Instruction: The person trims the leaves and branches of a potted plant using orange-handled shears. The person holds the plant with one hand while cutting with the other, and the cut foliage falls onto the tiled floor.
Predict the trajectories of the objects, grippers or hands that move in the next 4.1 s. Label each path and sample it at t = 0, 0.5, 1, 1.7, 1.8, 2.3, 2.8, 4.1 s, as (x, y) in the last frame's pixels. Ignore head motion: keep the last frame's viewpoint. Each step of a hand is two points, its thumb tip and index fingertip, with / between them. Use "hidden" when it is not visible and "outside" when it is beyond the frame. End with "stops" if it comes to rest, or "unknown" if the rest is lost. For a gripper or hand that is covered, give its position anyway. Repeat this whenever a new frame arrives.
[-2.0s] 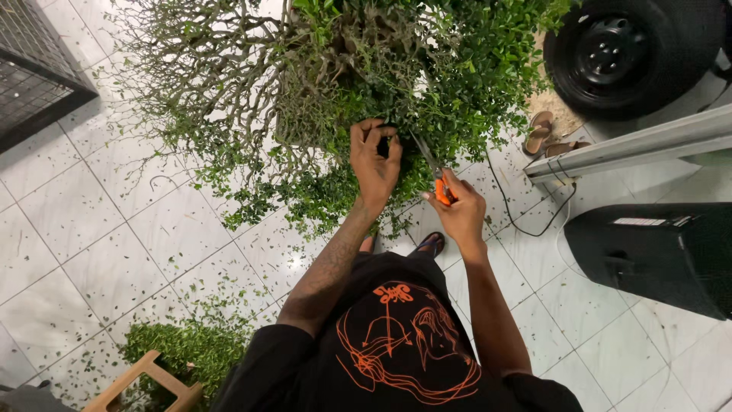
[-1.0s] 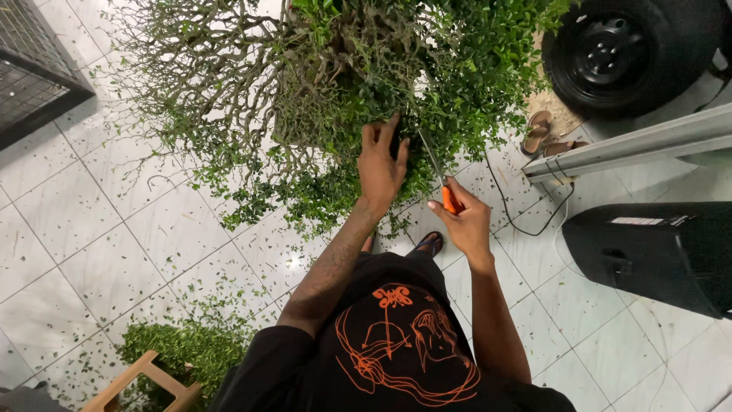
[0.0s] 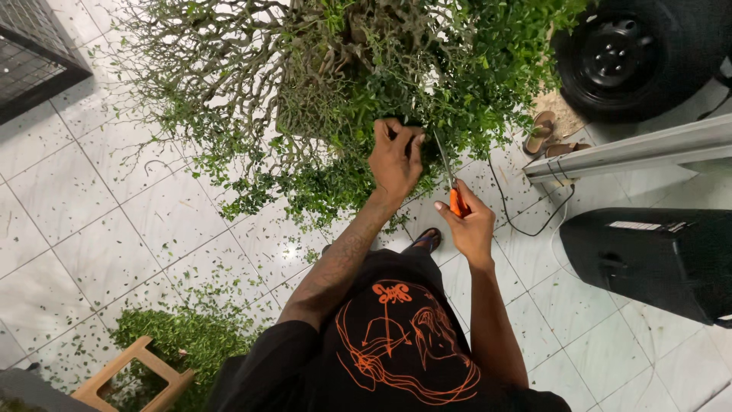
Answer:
orange-handled shears: (453, 187) (464, 168) (470, 191) (462, 180) (461, 179) (469, 166) (472, 163) (455, 176)
left hand: (420, 132)/(420, 136) (426, 127)/(421, 132) (418, 128)/(413, 117) (406, 137)/(408, 125) (402, 140)/(408, 134) (416, 119)/(414, 139) (410, 128)/(412, 132) (427, 127)/(413, 136)
right hand: (433, 205)/(454, 183) (459, 185)/(474, 162) (457, 210)/(475, 186) (447, 193)/(467, 170) (445, 195)/(466, 171) (464, 185)/(478, 159) (478, 175)/(480, 153) (443, 192)/(462, 170)

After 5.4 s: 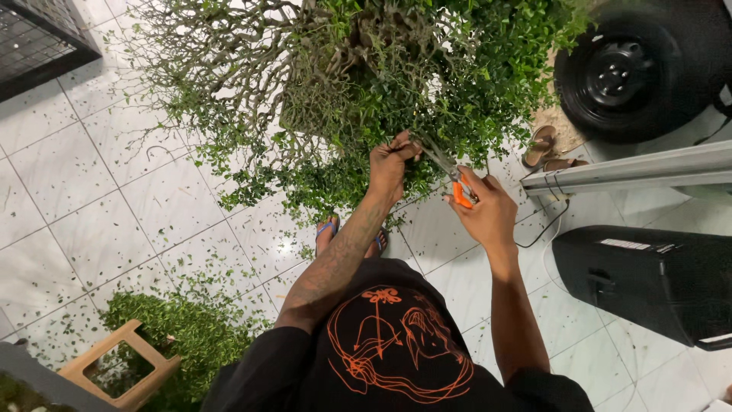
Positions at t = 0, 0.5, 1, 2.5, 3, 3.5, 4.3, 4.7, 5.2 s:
orange-handled shears: (455, 177) (448, 166) (467, 181) (464, 194) stops
left hand: (420, 142)/(413, 138) (423, 143)/(416, 137) (423, 121)/(416, 134) (414, 115)/(406, 133) (419, 117)/(396, 131) (428, 129)/(417, 142) (428, 134)/(412, 138) (432, 121)/(424, 125) (423, 133)/(418, 139)
right hand: (446, 199)/(460, 170) (445, 184)/(453, 158) (452, 197)/(472, 172) (448, 210)/(469, 186) (448, 214)/(468, 190) (446, 208)/(466, 184) (443, 209)/(464, 185) (446, 208)/(470, 186) (450, 209)/(470, 187)

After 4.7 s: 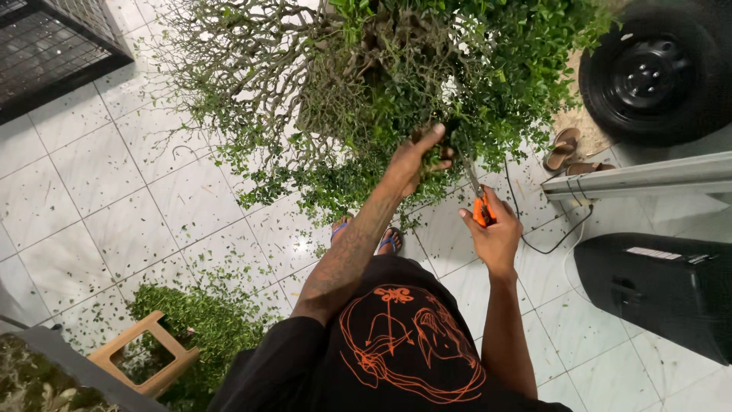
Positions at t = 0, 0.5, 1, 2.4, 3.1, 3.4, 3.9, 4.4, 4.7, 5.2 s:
orange-handled shears: (478, 196) (476, 196) (474, 180) (457, 180) (462, 179) (459, 175) (464, 177) (464, 174) (469, 179) (474, 189)
left hand: (445, 123)/(438, 127) (436, 136)/(431, 142) (430, 138)/(427, 136) (429, 129)/(424, 140) (425, 135)/(422, 143) (422, 136)/(420, 139) (419, 139)/(418, 146) (421, 136)/(421, 144) (432, 127)/(431, 144) (431, 133)/(421, 153)
right hand: (459, 211)/(483, 189) (462, 212)/(483, 190) (461, 197)/(480, 174) (443, 199)/(461, 178) (449, 201)/(466, 177) (449, 197)/(460, 173) (452, 201)/(468, 172) (452, 195)/(468, 168) (456, 200)/(476, 176) (458, 209)/(476, 186)

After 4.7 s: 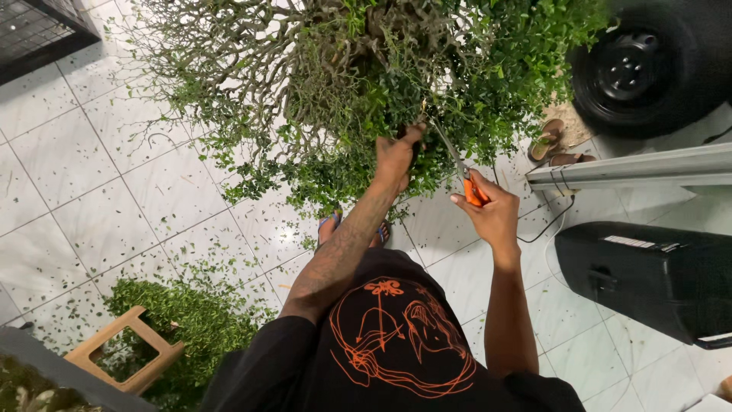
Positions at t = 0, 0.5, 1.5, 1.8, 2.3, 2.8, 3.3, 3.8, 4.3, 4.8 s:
orange-handled shears: (465, 176) (470, 186) (456, 181) (456, 178) (452, 185) (451, 178) (465, 189) (465, 195) (461, 177) (455, 176)
left hand: (430, 123)/(428, 140) (429, 129)/(419, 150) (420, 138)/(415, 144) (416, 140)/(410, 147) (419, 140)/(416, 146) (420, 139)/(416, 143) (418, 134)/(416, 135) (429, 131)/(404, 136) (428, 137)/(416, 134) (426, 130)/(392, 135)
right hand: (453, 197)/(473, 173) (454, 207)/(472, 183) (451, 199)/(458, 209) (452, 196)/(461, 203) (456, 195)/(453, 207) (458, 191)/(442, 187) (469, 204)/(453, 193) (469, 211)/(459, 213) (448, 196)/(468, 171) (445, 194)/(461, 170)

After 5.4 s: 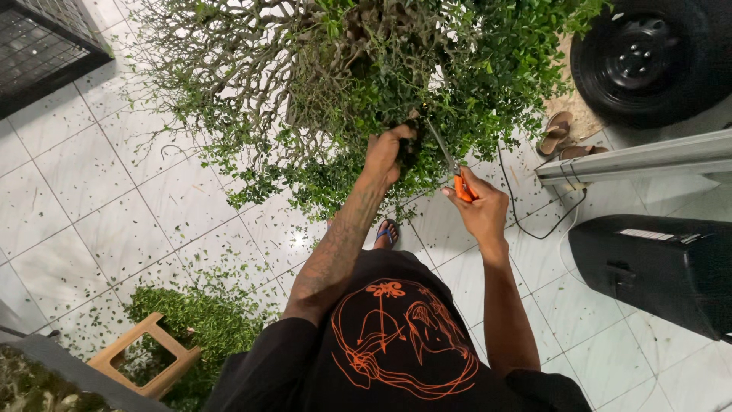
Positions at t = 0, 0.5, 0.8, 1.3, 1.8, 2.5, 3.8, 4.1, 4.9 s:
orange-handled shears: (456, 173) (468, 185) (468, 185) (458, 178) (453, 181) (454, 182) (468, 185) (459, 190) (460, 183)
left hand: (417, 126)/(387, 131) (425, 130)/(419, 139) (409, 131)/(406, 147) (428, 133)/(420, 138) (424, 138)/(418, 138) (421, 140)/(415, 135) (437, 130)/(429, 135) (432, 138)/(426, 138) (430, 137)/(425, 136)
right hand: (442, 191)/(459, 168) (453, 199)/(471, 177) (452, 200)/(472, 174) (444, 195)/(462, 170) (439, 201)/(456, 177) (442, 203)/(445, 194) (452, 205)/(464, 183) (443, 209)/(462, 187) (445, 204)/(460, 186)

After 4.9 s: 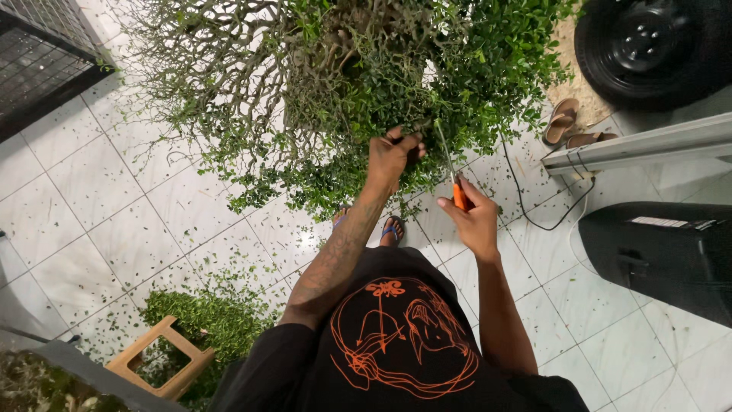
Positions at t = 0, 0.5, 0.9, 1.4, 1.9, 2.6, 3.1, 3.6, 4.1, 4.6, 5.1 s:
orange-handled shears: (454, 180) (441, 187) (436, 185) (431, 184) (429, 186) (442, 190) (443, 183) (442, 181) (445, 181) (445, 180) (454, 179)
left hand: (422, 134)/(417, 134) (421, 138)/(413, 140) (418, 138)/(409, 141) (424, 139)/(409, 127) (419, 126)/(413, 144) (417, 123)/(398, 136) (412, 127)/(399, 137) (413, 127)/(397, 139) (414, 135)/(415, 144) (408, 140)/(410, 156) (404, 138)/(411, 149)
right hand: (440, 202)/(454, 183) (450, 190)/(424, 196) (448, 189)/(419, 196) (434, 189)/(414, 194) (422, 193)/(410, 193) (427, 202)/(445, 188) (433, 196)/(452, 178) (428, 196)/(450, 178) (436, 203)/(454, 179) (434, 202)/(455, 178) (439, 202)/(462, 177)

